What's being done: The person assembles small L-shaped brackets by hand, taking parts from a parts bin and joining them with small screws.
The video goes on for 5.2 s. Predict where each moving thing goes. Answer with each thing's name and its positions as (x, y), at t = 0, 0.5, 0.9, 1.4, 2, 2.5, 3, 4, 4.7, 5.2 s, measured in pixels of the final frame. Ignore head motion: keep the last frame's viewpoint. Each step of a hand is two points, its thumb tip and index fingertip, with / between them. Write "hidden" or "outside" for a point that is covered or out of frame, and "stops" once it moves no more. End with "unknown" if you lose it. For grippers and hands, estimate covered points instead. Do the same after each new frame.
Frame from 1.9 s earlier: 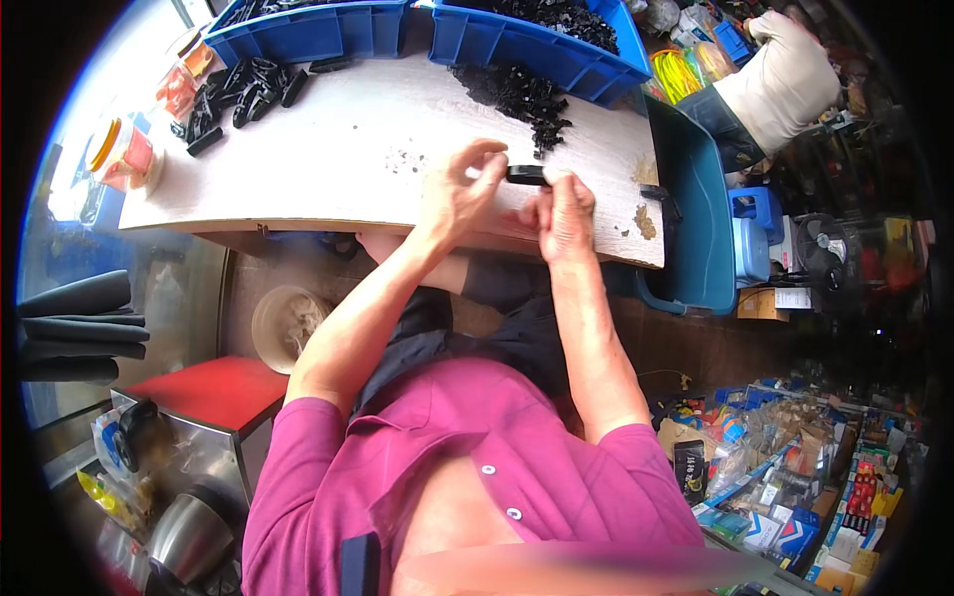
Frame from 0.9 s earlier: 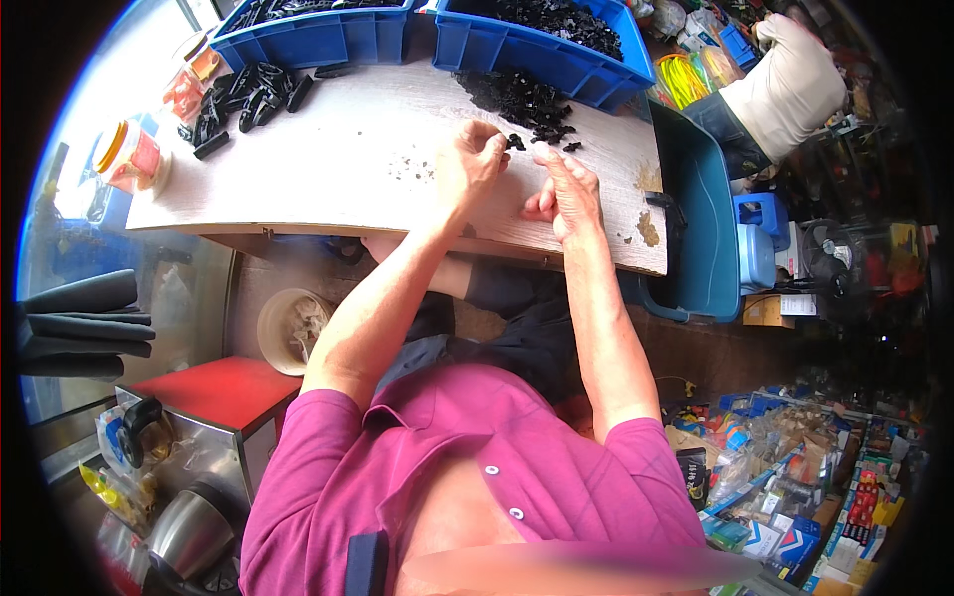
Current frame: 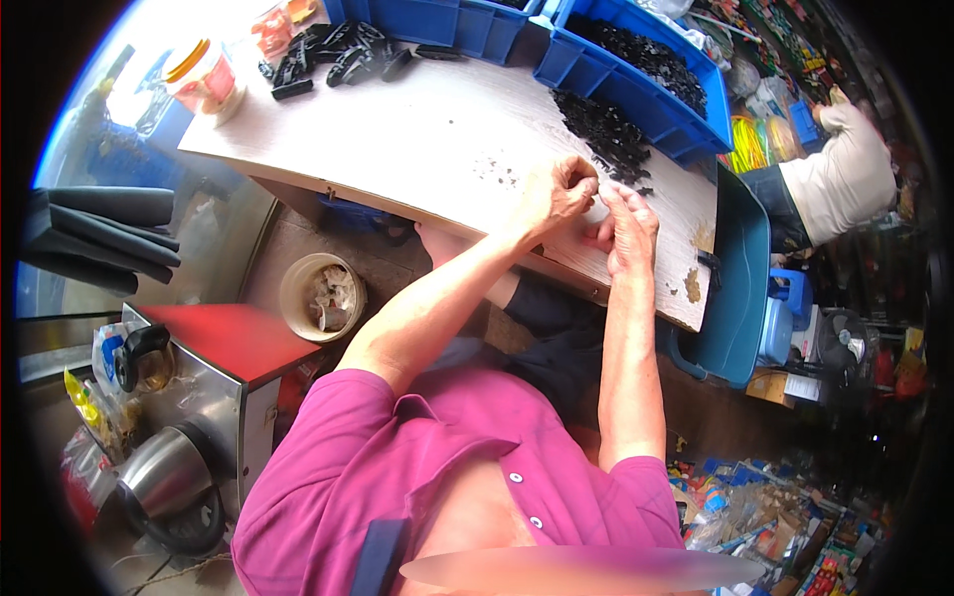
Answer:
black oblong plastic housing: (438, 52) (438, 52) (490, 91) (484, 108) (484, 108) (484, 108) (504, 111) (530, 170) (578, 197) (585, 199)
black oblong plastic housing: (396, 64) (396, 64) (426, 81) (435, 77) stops
small black L-shaped bracket: (603, 188) (602, 196) (601, 196) (590, 193) (578, 190) (576, 196) (578, 194) (586, 191) (596, 195) hidden
left hand: (595, 181)/(591, 180) (490, 82)/(487, 66) (486, 102)/(491, 87) (558, 161)/(559, 164) (570, 187)/(571, 188) (549, 165)/(540, 154) (503, 120)/(495, 107) (520, 176)/(524, 155) (594, 209)/(593, 193) (583, 188)/(581, 192)
right hand: (606, 187)/(605, 189) (616, 198)/(615, 203) (616, 197)/(613, 201) (606, 197)/(602, 199) (577, 203)/(580, 192) (588, 203)/(590, 198) (591, 199)/(593, 195) (601, 200)/(598, 195) (608, 200)/(608, 198) (597, 195)/(591, 204)

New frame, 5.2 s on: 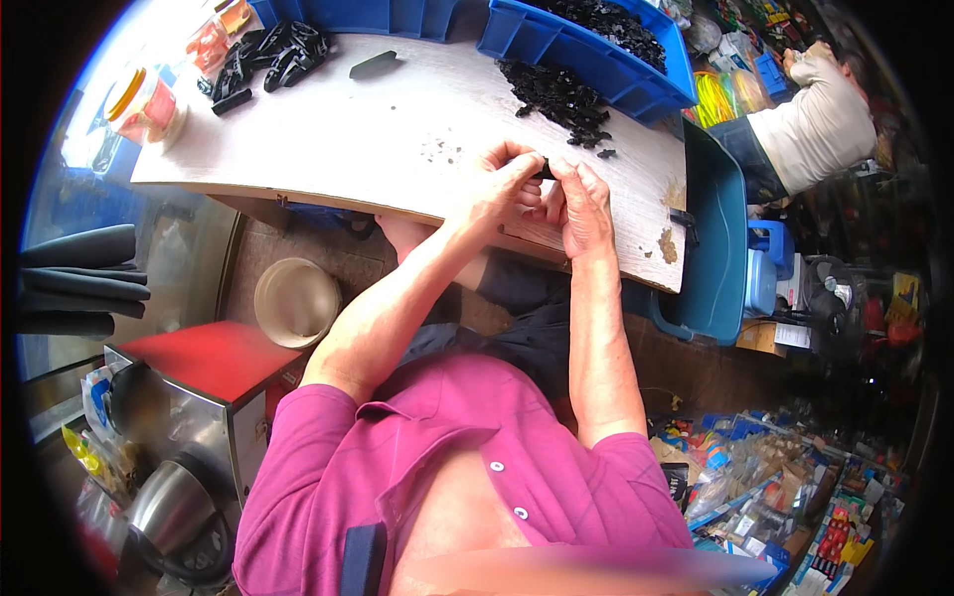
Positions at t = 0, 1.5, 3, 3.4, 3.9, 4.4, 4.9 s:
black oblong plastic housing: (374, 66) (374, 66) (399, 83) (430, 120) (481, 131) (495, 162) (529, 171)
small black L-shaped bracket: hidden (575, 160) (568, 167) (566, 160) (565, 165) (558, 164) (549, 163)
left hand: (540, 158)/(540, 163) (568, 169)/(567, 167) (396, 88)/(388, 76) (430, 126)/(425, 109) (489, 153)/(489, 138) (484, 166)/(480, 155) (542, 182)/(540, 162)
right hand: (556, 164)/(551, 173) (579, 166)/(575, 166) (581, 168)/(578, 169) (582, 163)/(579, 165) (581, 164)/(580, 169) (576, 164)/(574, 172) (565, 164)/(564, 162)

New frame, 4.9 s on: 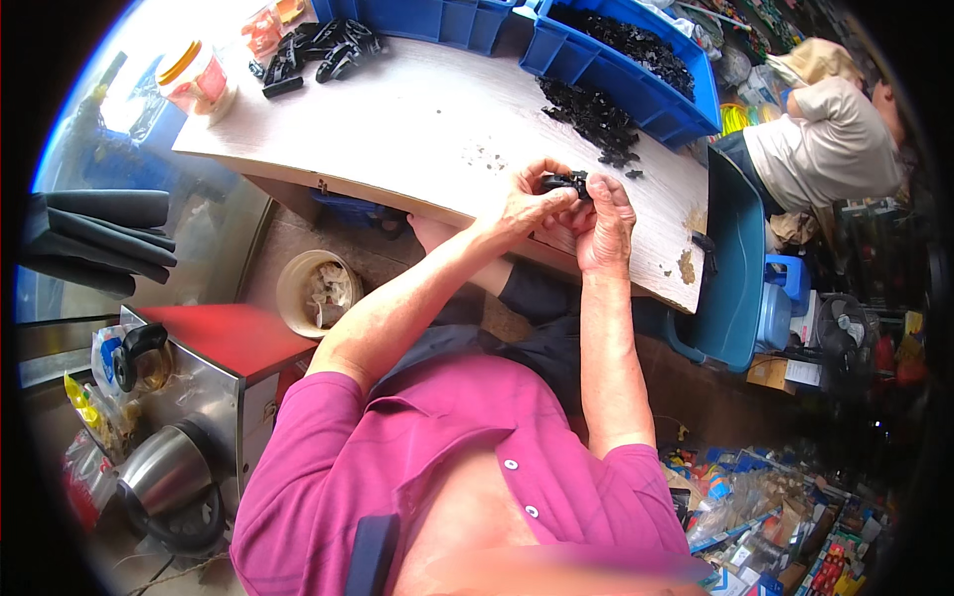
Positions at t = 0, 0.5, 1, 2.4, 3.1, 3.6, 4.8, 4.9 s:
black oblong plastic housing: hidden hidden hidden hidden hidden (395, 78) (464, 125) (471, 118)
left hand: (573, 194)/(571, 176) (576, 179)/(573, 179) (561, 178)/(562, 180) (580, 173)/(578, 180) (373, 74)/(354, 61) (396, 89)/(388, 80) (462, 120)/(443, 93) (459, 128)/(451, 105)
right hand: (595, 180)/(594, 178) (587, 181)/(587, 177) (580, 177)/(571, 195) (594, 176)/(590, 173) (586, 178)/(581, 182) stops

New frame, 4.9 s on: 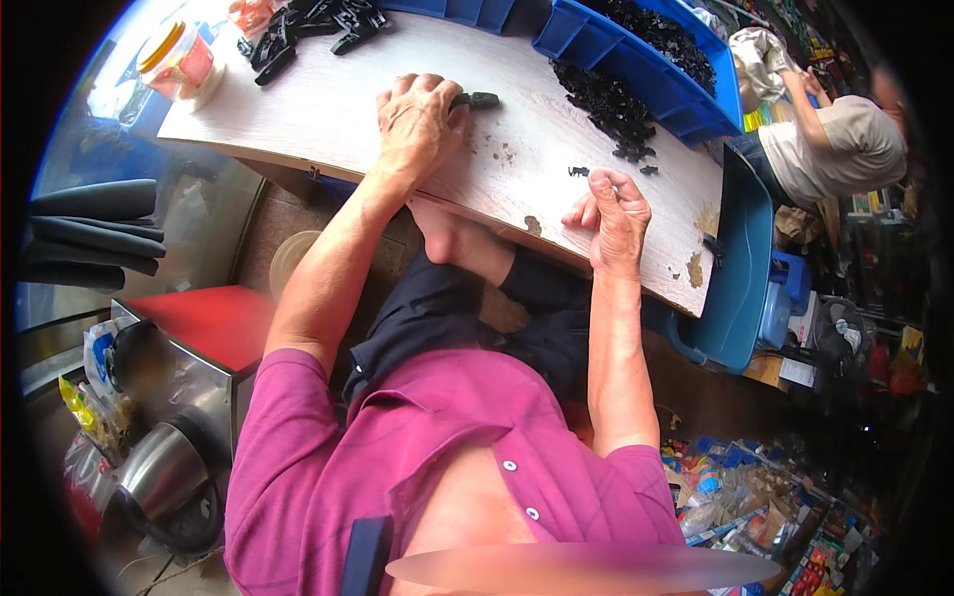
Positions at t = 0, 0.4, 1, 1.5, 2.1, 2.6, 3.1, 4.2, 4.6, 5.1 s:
black oblong plastic housing: (474, 100) (562, 170) (582, 185) (581, 184) (592, 175) (700, 199) (718, 217) stops
black oblong plastic housing: hidden hidden hidden hidden hidden hidden (453, 72) (457, 86) (457, 86) (485, 106)
left hand: (460, 110)/(453, 85) (556, 179)/(558, 159) (582, 169)/(578, 168) (578, 169)/(576, 171) (413, 51)/(393, 29) (360, 27)/(347, 11) (441, 86)/(453, 74) (579, 157)/(578, 157) (548, 137)/(538, 118) (475, 118)/(478, 102)
right hand: (594, 175)/(591, 174) (615, 174)/(607, 173) (598, 176)/(599, 174) (599, 170)/(590, 187) (617, 174)/(604, 199) (716, 209)/(695, 219) (662, 173)/(661, 184) (588, 174)/(593, 164) (592, 173)/(593, 170) (599, 170)/(596, 171)

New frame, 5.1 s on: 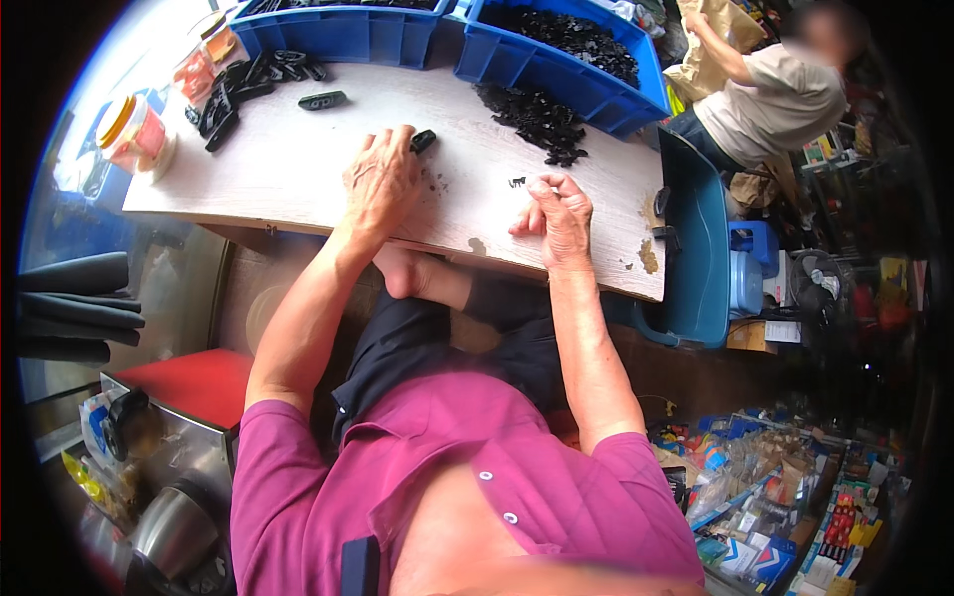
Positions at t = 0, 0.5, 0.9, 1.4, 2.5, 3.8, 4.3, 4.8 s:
black oblong plastic housing: (419, 143) (506, 186) (506, 187) (513, 195) hidden hidden hidden hidden
black oblong plastic housing: (324, 100) (324, 100) (324, 100) (324, 100) (324, 100) (325, 102) (348, 123) (426, 170)
small black L-shaped bracket: hidden hidden hidden hidden (511, 152) (511, 184) stops
left hand: (412, 155)/(413, 140) (507, 191)/(504, 176) (520, 194)/(521, 184) (505, 182)/(506, 184) (501, 143)/(498, 152) (325, 109)/(321, 91) (351, 131)/(344, 116) (411, 173)/(419, 150)
right hand: (535, 182)/(533, 184) (550, 180)/(548, 179) (535, 182)/(536, 182) (523, 184)/(521, 204) (602, 184)/(599, 189) (528, 180)/(526, 186) stops

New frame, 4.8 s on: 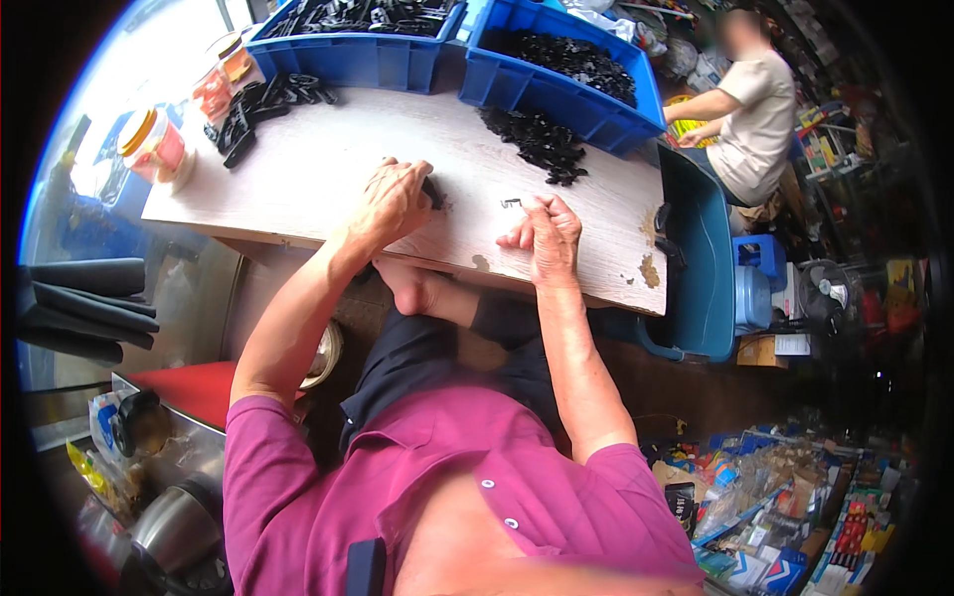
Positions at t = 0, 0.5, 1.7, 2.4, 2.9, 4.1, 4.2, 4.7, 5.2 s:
black oblong plastic housing: (431, 191) (506, 210) (514, 216) (664, 219) hidden hidden hidden hidden hidden
black oblong plastic housing: hidden hidden hidden hidden hidden (307, 147) (329, 156) (339, 165) (339, 165)
small black L-shaped bracket: (511, 203) (530, 197) hidden hidden hidden hidden hidden hidden hidden
small black L-shaped bracket: hidden hidden hidden hidden hidden (521, 208) (519, 204) (490, 206) (480, 203)
left hand: (417, 193)/(424, 172) (502, 216)/(503, 199) (506, 203)/(506, 203) (548, 183)/(550, 179) (566, 207)/(564, 209) (298, 156)/(292, 147) (325, 159)/(309, 141) (477, 200)/(483, 209) (468, 199)/(470, 203)
right hand: (527, 201)/(525, 201) (547, 199)/(540, 202) (525, 207)/(525, 224) (673, 228)/(656, 235) (570, 208)/(567, 210) (535, 203)/(533, 212) (534, 202)/(531, 210) (499, 207)/(504, 211) (488, 213)/(492, 203)

